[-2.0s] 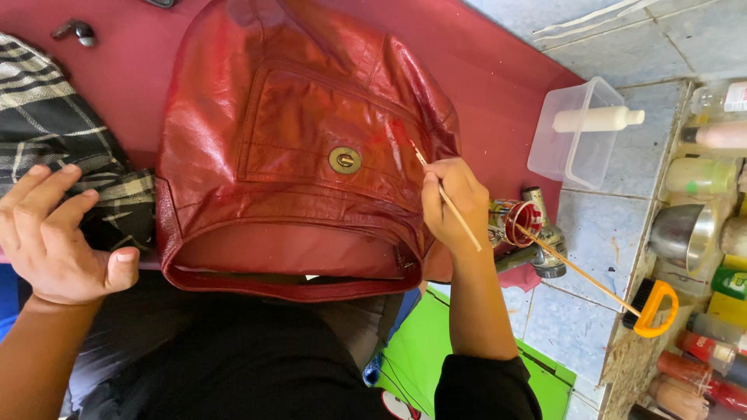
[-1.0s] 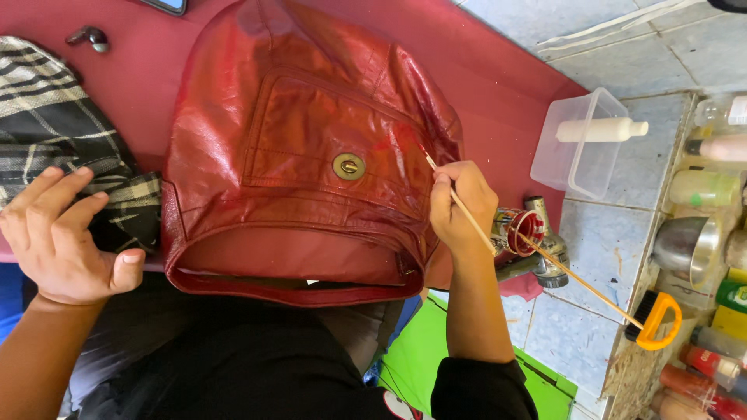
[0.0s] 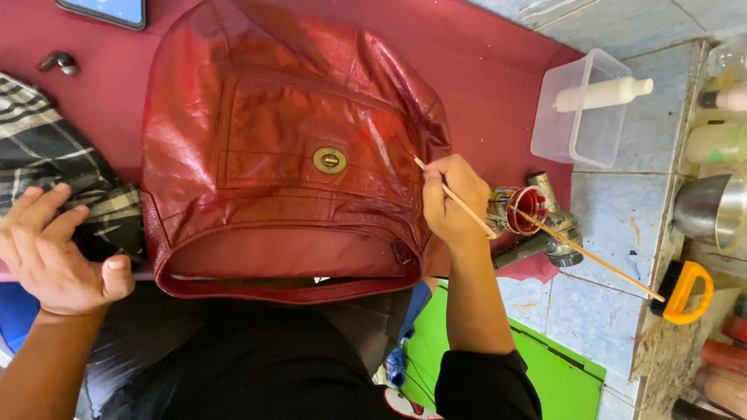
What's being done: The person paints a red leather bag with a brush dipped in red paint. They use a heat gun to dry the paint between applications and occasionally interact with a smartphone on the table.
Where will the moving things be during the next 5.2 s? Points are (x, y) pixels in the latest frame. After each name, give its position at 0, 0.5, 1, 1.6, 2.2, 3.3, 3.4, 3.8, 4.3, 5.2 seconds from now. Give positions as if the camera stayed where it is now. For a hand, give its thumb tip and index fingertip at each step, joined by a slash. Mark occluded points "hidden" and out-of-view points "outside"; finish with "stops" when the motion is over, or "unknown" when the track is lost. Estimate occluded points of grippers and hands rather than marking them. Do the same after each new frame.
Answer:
thin wooden paintbrush: (449, 192) (451, 199) (458, 184) (564, 304) (532, 246) stops
paint-stained heat gun: (558, 231) (558, 231) (558, 231) (558, 231) (558, 231) outside outside (480, 236) (481, 204) (453, 190)
left hand: (118, 260)/(82, 212) (116, 262)/(82, 214) (113, 263)/(80, 213) (121, 263)/(88, 210) (168, 285)/(126, 235) (107, 277)/(76, 221) (103, 280)/(73, 220) (95, 282)/(57, 222) (111, 275)/(79, 216) (110, 348)/(121, 285)
right hand: (438, 173)/(429, 175) (439, 180)/(432, 183) (450, 166)/(439, 168) (573, 294)/(561, 291) (509, 287)/(536, 288) (469, 398)/(481, 411) (465, 404)/(472, 403) (426, 289)/(433, 283) (436, 256)/(439, 263) (421, 252)/(431, 258)

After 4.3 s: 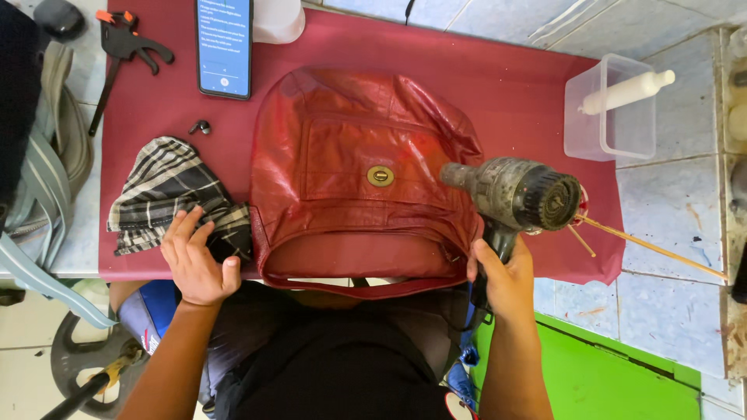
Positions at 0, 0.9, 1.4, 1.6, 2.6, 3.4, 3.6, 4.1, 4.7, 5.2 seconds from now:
paint-stained heat gun: (514, 194) (487, 184) (484, 181) (477, 170) (469, 153) (463, 153) (463, 151) (471, 153) (487, 174) (500, 194)
left hand: (237, 262)/(215, 225) (221, 344)/(226, 295) (225, 324)/(228, 285) (216, 314)/(221, 277) (216, 307)/(209, 288) (216, 306)/(210, 285) (216, 306)/(209, 287) (216, 307)/(214, 282) (252, 296)/(257, 313) (229, 95)/(193, 47)
right hand: (477, 238)/(481, 246) (463, 234)/(473, 240) (461, 229)/(469, 226) (456, 220)/(466, 222) (445, 206)/(456, 210) (441, 205)/(454, 207) (440, 203)/(453, 201) (447, 207)/(457, 215) (464, 225)/(465, 236) (472, 243)/(470, 245)

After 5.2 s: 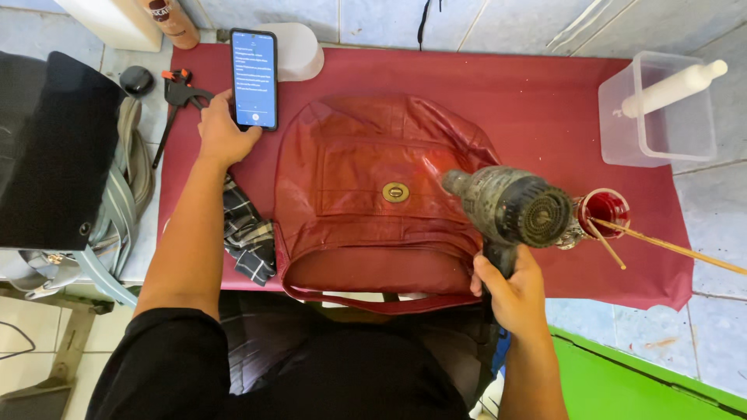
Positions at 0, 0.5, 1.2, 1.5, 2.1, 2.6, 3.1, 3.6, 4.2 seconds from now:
paint-stained heat gun: (507, 207) (506, 206) (510, 208) (511, 204) (496, 210) (506, 217) (508, 212) (508, 214) (491, 222)
left hand: (259, 131)/(231, 94) (259, 126)/(233, 94) (259, 126)/(233, 94) (249, 112)/(231, 89) (242, 91)/(240, 92) (237, 89)/(242, 84) (249, 121)/(235, 83) (238, 110)/(234, 82) (239, 53)/(237, 54)
right hand: (476, 256)/(476, 259) (475, 256)/(481, 253) (479, 260)/(484, 257) (478, 256)/(485, 254) (468, 260)/(471, 267) (478, 268)/(482, 266) (477, 264)/(482, 260) (478, 265)/(484, 260) (465, 273)/(466, 273)

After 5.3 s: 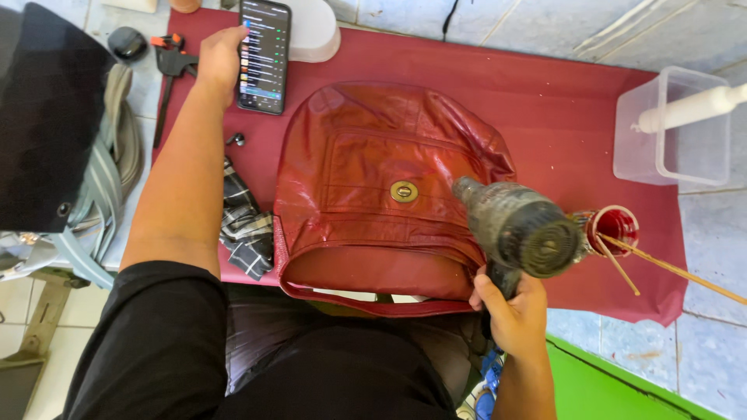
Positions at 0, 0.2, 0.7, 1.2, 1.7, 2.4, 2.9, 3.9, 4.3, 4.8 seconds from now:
paint-stained heat gun: (515, 225) (507, 230) (516, 230) (519, 234) (537, 233) (536, 241) (525, 226) (536, 237) (517, 210) (480, 155)
left hand: (247, 28)/(252, 32) (248, 29)/(249, 38) (247, 36)/(243, 46) (250, 45)/(250, 47) (254, 49)/(257, 48) (219, 200)/(202, 179) (257, 354)/(256, 320) (214, 292)/(156, 280) (214, 276)/(165, 271) (208, 274)/(163, 260)
right hand: (481, 274)/(478, 287) (479, 279)/(475, 288) (482, 278)/(482, 285) (484, 283)/(487, 282) (499, 289)/(495, 274) (490, 287)/(492, 287) (493, 284)/(491, 272) (496, 295)/(495, 279) (488, 268)/(488, 269) (468, 213)/(475, 218)

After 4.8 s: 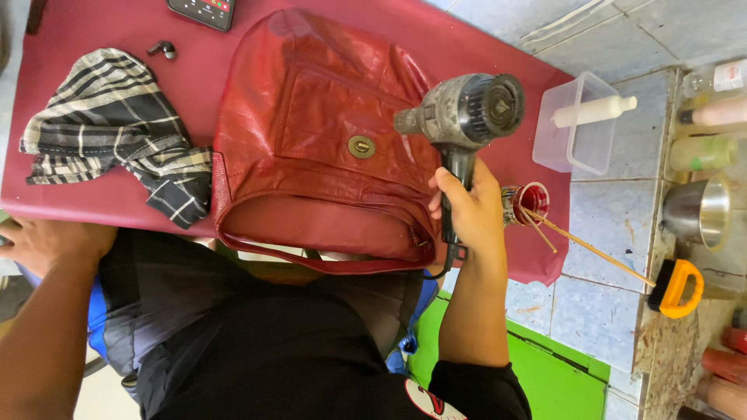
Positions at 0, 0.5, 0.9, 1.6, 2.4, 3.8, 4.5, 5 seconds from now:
paint-stained heat gun: (460, 113) (454, 106) (452, 128) (532, 341) (561, 243) stops
left hand: (107, 222)/(34, 200) (116, 201)/(29, 198) (113, 222)/(33, 205) (121, 218)/(52, 212) (275, 293)/(275, 284) (374, 214)/(380, 191) (311, 186)/(306, 163) unknown
right hand: (441, 170)/(446, 176) (435, 166)/(439, 169) (433, 189)/(441, 184) (495, 342)/(490, 335) (549, 236)/(532, 235) (535, 233)/(523, 236) (533, 249)/(518, 258) (564, 251)/(574, 256)

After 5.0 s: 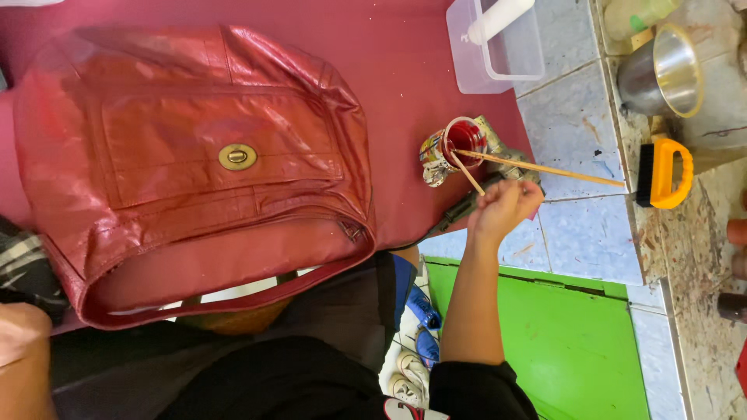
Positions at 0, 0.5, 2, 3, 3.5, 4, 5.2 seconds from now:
thin wooden paintbrush: (466, 171) (488, 199) (482, 210) (475, 203) (472, 195) (484, 199) (421, 200)
right hand: (506, 185)/(520, 187) (482, 182)/(471, 174) (482, 200)/(480, 195) (480, 194)/(479, 188) (473, 194)/(472, 189) (486, 199)/(487, 193) (409, 188)/(419, 189)

